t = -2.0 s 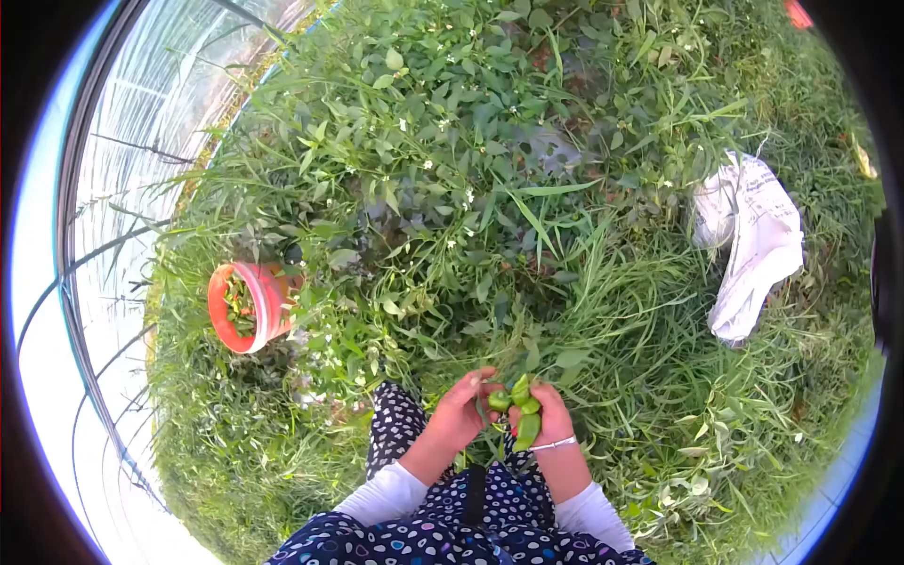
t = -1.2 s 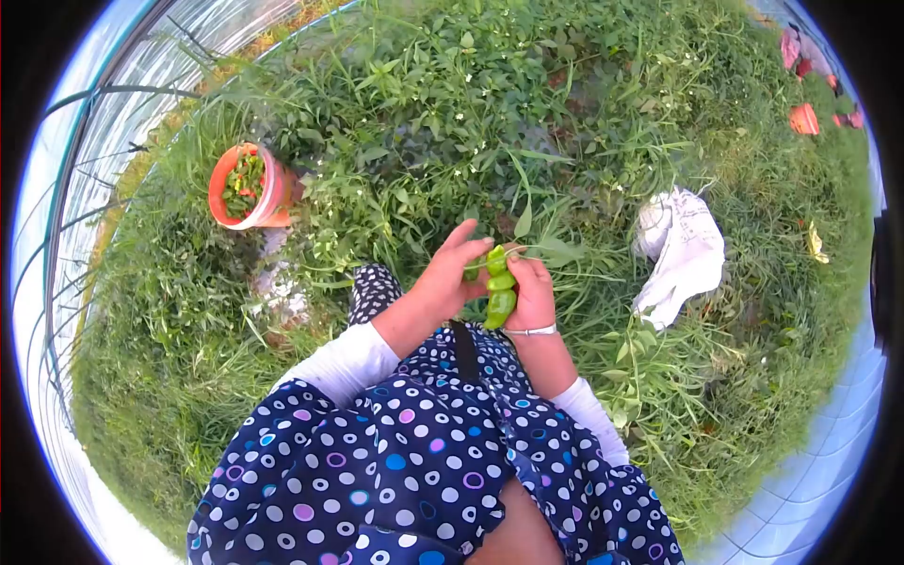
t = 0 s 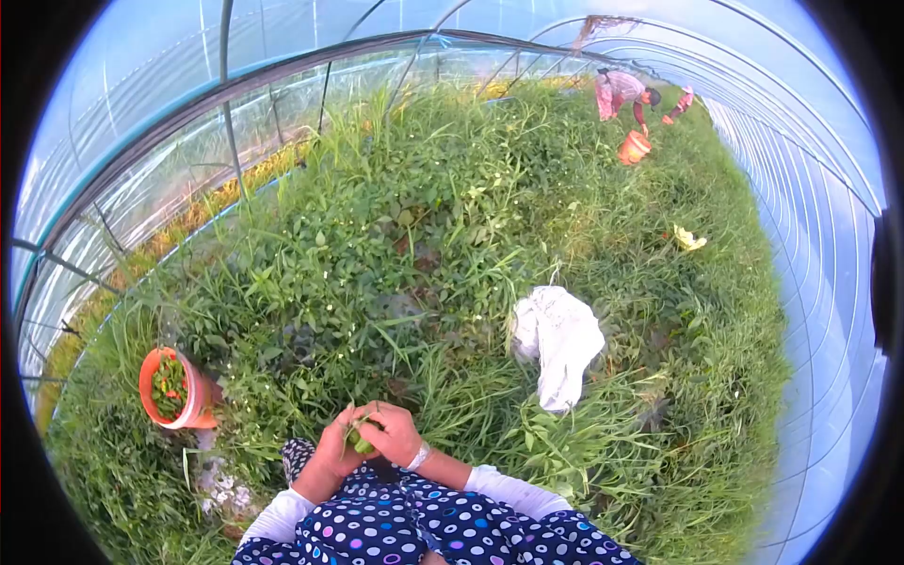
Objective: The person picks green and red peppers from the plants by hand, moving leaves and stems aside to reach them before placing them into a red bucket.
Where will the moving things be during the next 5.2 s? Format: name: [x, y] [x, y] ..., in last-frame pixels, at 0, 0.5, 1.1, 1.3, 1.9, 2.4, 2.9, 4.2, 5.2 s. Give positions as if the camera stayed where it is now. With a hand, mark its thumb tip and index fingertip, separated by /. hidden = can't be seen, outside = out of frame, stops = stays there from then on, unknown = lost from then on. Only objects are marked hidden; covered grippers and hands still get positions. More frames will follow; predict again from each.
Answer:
bunch of green peppers: [363, 441] [377, 452] [388, 456] [375, 456] [142, 391] hidden hidden hidden hidden
leafy pepper sprig: hidden hidden [395, 392] [414, 386] hidden hidden hidden hidden hidden
left hand: [347, 404]/[371, 408] [365, 419]/[393, 424] [388, 457]/[397, 437] [366, 444]/[384, 434] [122, 380]/[130, 377] [136, 349]/[162, 343] outside [341, 365]/[337, 346] [335, 370]/[324, 356]
right hand: [363, 426]/[359, 419] [379, 423]/[372, 415] [390, 410]/[380, 408] [400, 396]/[390, 392] [478, 447]/[472, 444] [478, 476]/[478, 469] [479, 501]/[476, 492] [349, 383]/[359, 380] [329, 381]/[339, 369]

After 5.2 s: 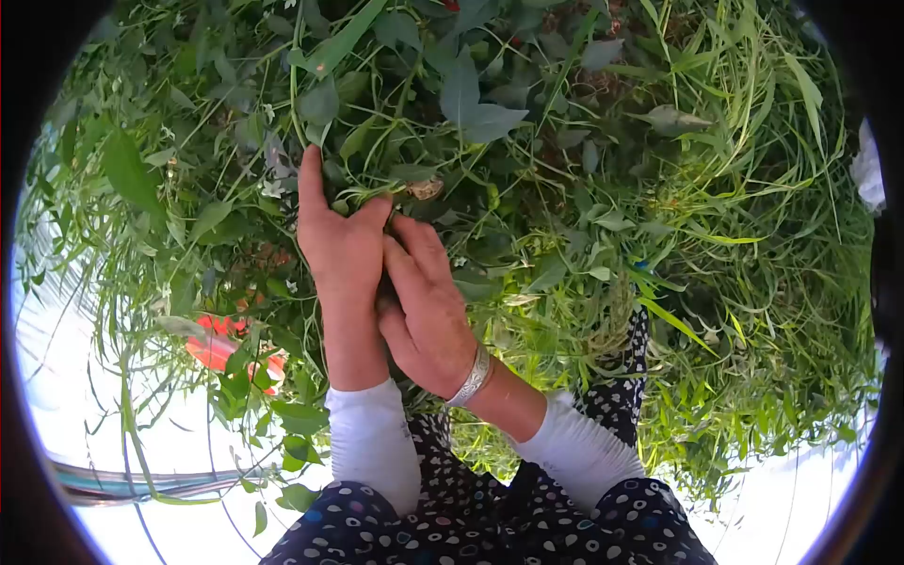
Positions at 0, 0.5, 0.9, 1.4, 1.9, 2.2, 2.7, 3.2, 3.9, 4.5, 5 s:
leafy pepper plant branch: [374, 186] [341, 170] [336, 166] [327, 165] [328, 164] [323, 163] [317, 164] [313, 165] [316, 173] [312, 178] [326, 181]
left hand: [391, 195]/[323, 155] [348, 187]/[312, 148] [341, 187]/[307, 148] [333, 184]/[299, 153] [333, 183]/[303, 153] [331, 186]/[302, 155] [324, 179]/[294, 158] [321, 185]/[291, 163] [322, 190]/[293, 159] [311, 187]/[282, 160] [337, 193]/[301, 147]
right hand: [396, 297]/[398, 219] [455, 161]/[458, 137] [498, 148]/[489, 140] [499, 157]/[523, 137] [492, 165]/[513, 147] [443, 230]/[443, 214] [483, 244]/[473, 241] [522, 195]/[536, 161] [571, 227]/[566, 215] [561, 307]/[543, 270] [564, 84]/[566, 70]

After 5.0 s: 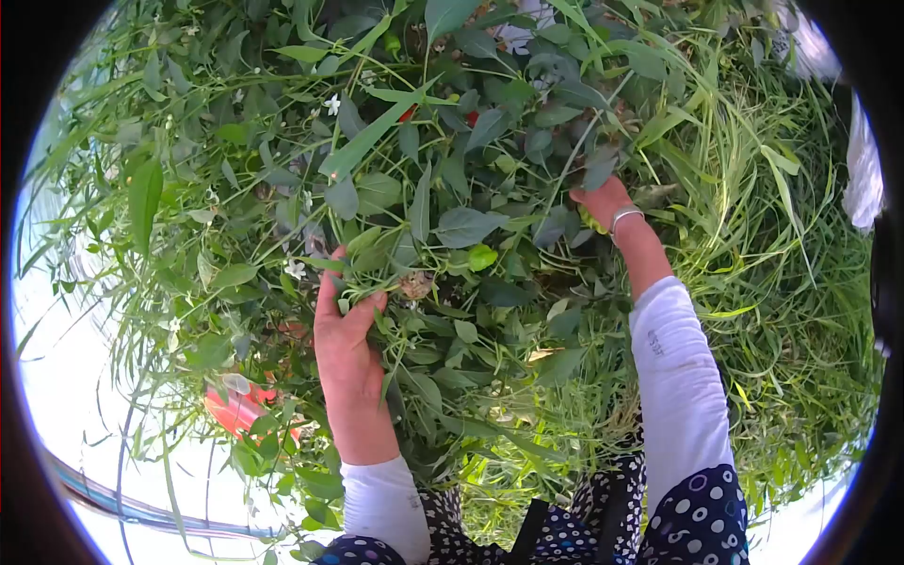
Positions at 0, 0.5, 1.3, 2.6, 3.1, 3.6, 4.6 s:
handful of green peppers with stems: [590, 219] hidden hidden hidden [265, 287] [278, 290] [279, 341]
left hand: [381, 295]/[348, 249] [387, 298]/[352, 251] [436, 351]/[426, 287] [302, 304]/[302, 278] [246, 303]/[272, 271] [268, 328]/[274, 316] [250, 323]/[273, 294]
right hand: [575, 191]/[576, 176] [569, 227]/[574, 212] [363, 130]/[344, 117] [417, 258]/[410, 242] [250, 287]/[266, 254] [263, 234]/[254, 253] [260, 306]/[261, 294]

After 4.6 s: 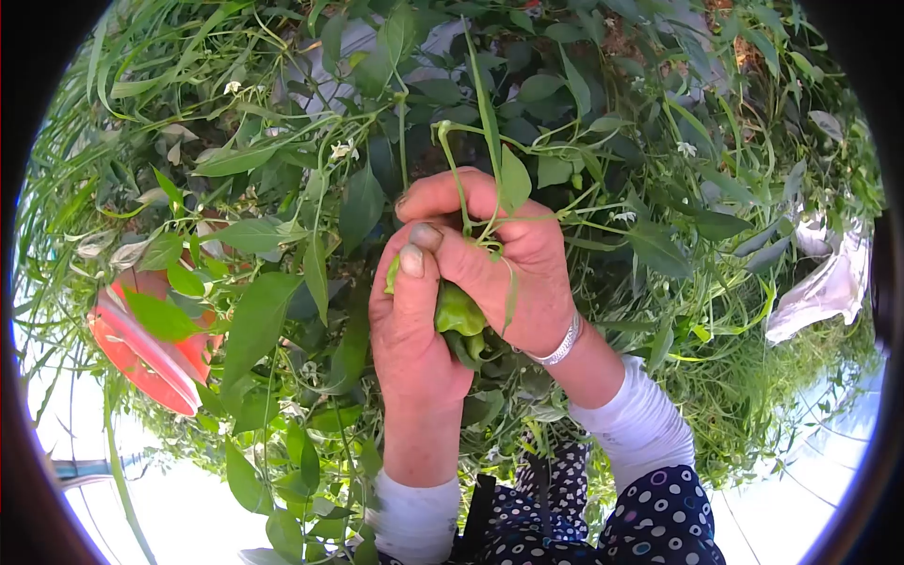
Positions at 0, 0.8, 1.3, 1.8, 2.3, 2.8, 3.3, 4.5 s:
handful of green peppers with stems: [455, 308] [432, 318] [393, 312] [389, 316] [392, 305] [381, 305] [375, 299] [503, 314]
left hand: [366, 250]/[430, 214] [358, 262]/[418, 233] [332, 264]/[374, 237] [330, 275]/[370, 244] [319, 278]/[379, 229] [310, 275]/[369, 225] [299, 268]/[358, 222] [484, 269]/[506, 254]
right hand: [431, 231]/[418, 206] [613, 192]/[611, 166] [594, 143]/[592, 141] [628, 156]/[616, 150] [596, 215]/[605, 206] [709, 131]/[700, 117] [655, 120]/[656, 108] [581, 323]/[565, 273]

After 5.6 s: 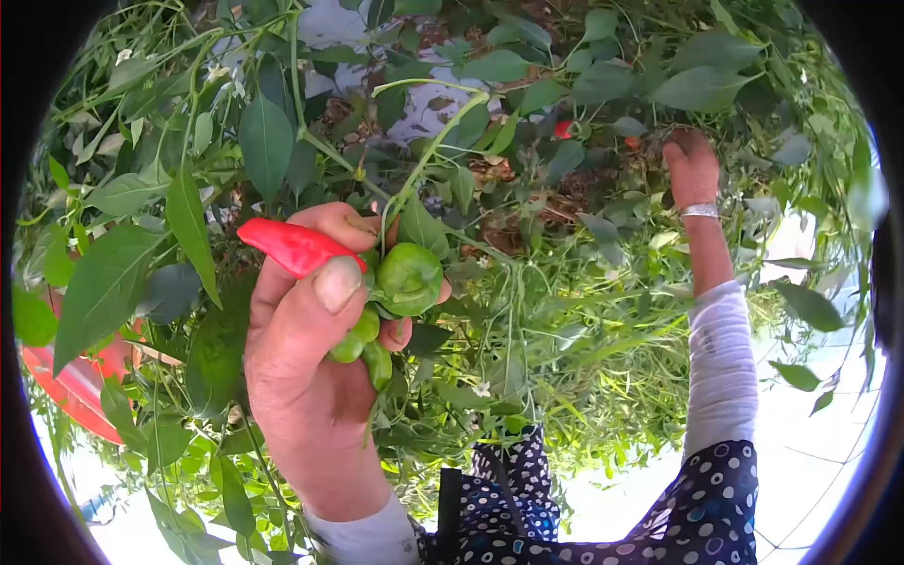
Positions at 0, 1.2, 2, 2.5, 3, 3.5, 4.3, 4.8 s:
handful of green peppers with stems: [386, 305] [304, 377] [96, 392] [103, 391] hidden hidden outside hidden
red pepper: [298, 247] [207, 308] [56, 311] [61, 314] hidden hidden outside hidden
left hand: [310, 262]/[339, 234] [215, 344]/[284, 276] [42, 339]/[96, 274] [41, 332]/[102, 280] unknown
right hand: [663, 141]/[674, 127] [558, 32]/[551, 19] unknown

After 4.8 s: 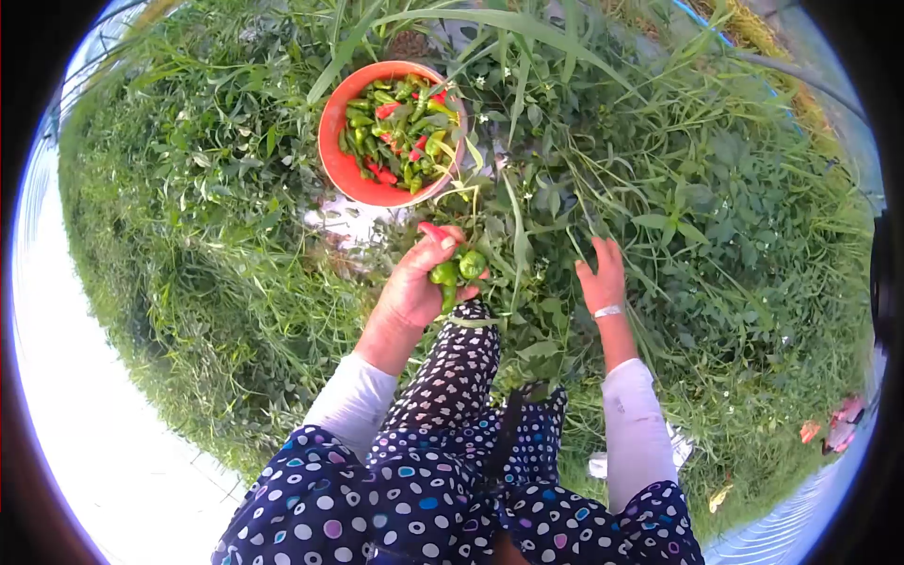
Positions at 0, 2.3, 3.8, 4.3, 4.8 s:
small green peppers: hidden [682, 216] [680, 235] [703, 260] [709, 276]
left hand: [447, 244]/[462, 241] [676, 244]/[684, 246] [695, 270]/[689, 259] [685, 285]/[687, 273] [709, 265]/[699, 265]
right hand: [583, 264]/[597, 236] [665, 304]/[674, 289] [684, 238]/[690, 228] [699, 253]/[702, 243] [704, 270]/[707, 263]

